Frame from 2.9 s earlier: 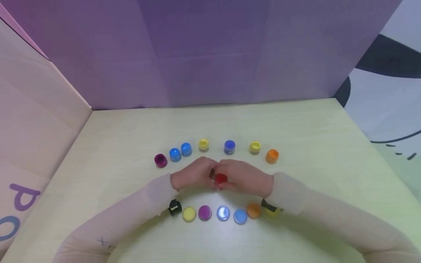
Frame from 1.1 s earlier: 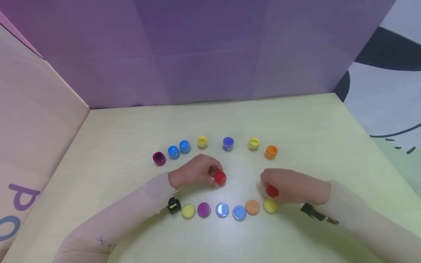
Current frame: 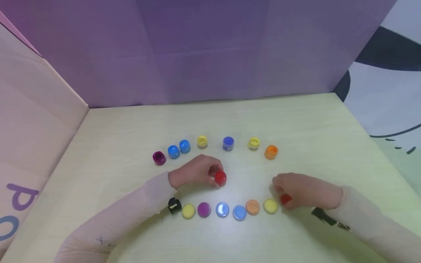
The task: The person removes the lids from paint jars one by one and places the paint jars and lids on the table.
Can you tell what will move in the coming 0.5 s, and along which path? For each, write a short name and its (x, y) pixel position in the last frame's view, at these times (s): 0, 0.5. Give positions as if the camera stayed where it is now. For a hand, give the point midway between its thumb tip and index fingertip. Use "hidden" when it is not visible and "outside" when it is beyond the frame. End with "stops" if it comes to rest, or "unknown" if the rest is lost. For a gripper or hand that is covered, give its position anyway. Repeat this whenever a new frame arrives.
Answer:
right hand: (280, 202) (253, 185)

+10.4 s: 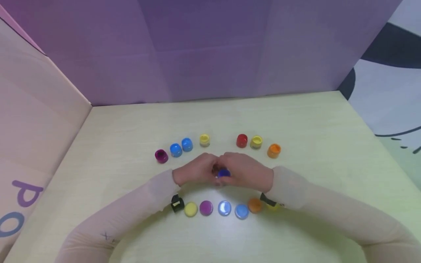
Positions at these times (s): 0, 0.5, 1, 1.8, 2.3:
dark blue jar lid: (224, 173) (224, 174) (224, 174) (225, 172) (246, 174)
right hand: (218, 176) (219, 177) (220, 178) (221, 178) (240, 177)

